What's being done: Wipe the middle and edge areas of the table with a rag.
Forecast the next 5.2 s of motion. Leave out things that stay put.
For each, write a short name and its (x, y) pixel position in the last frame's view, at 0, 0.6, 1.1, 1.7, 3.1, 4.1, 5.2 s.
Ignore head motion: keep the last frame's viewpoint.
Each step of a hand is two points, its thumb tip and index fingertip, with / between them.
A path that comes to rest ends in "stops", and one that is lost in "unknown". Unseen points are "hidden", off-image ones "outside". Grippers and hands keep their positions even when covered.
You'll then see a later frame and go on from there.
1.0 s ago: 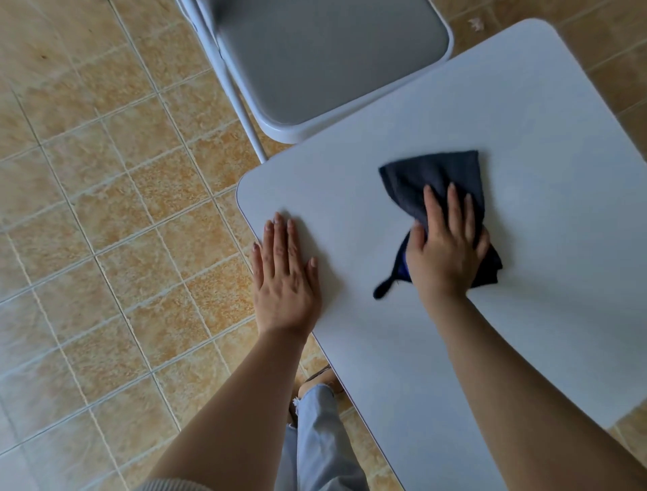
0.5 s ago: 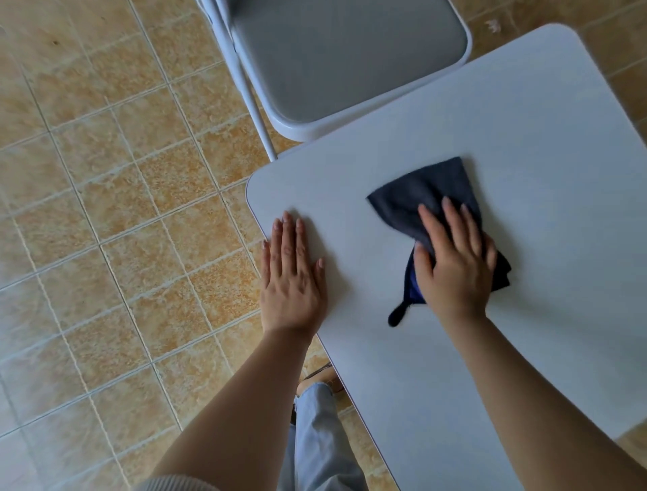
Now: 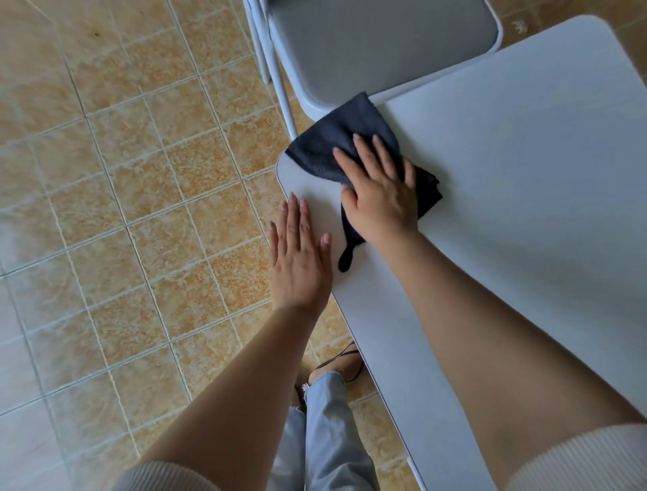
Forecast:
dark gray rag: (362, 170) (461, 314) (463, 377) (511, 315) (525, 234) (523, 242) (410, 340)
left hand: (322, 233)/(295, 202) (382, 290)/(359, 248) (425, 297)/(406, 257) (466, 287)/(445, 246) (454, 285)/(442, 245) (388, 296)/(366, 262) (400, 354)/(390, 310)
right hand: (351, 186)/(344, 153) (445, 324)/(453, 291) (448, 393)/(455, 358) (491, 331)/(509, 302) (504, 252)/(511, 223) (496, 242)/(509, 213) (434, 350)/(452, 313)

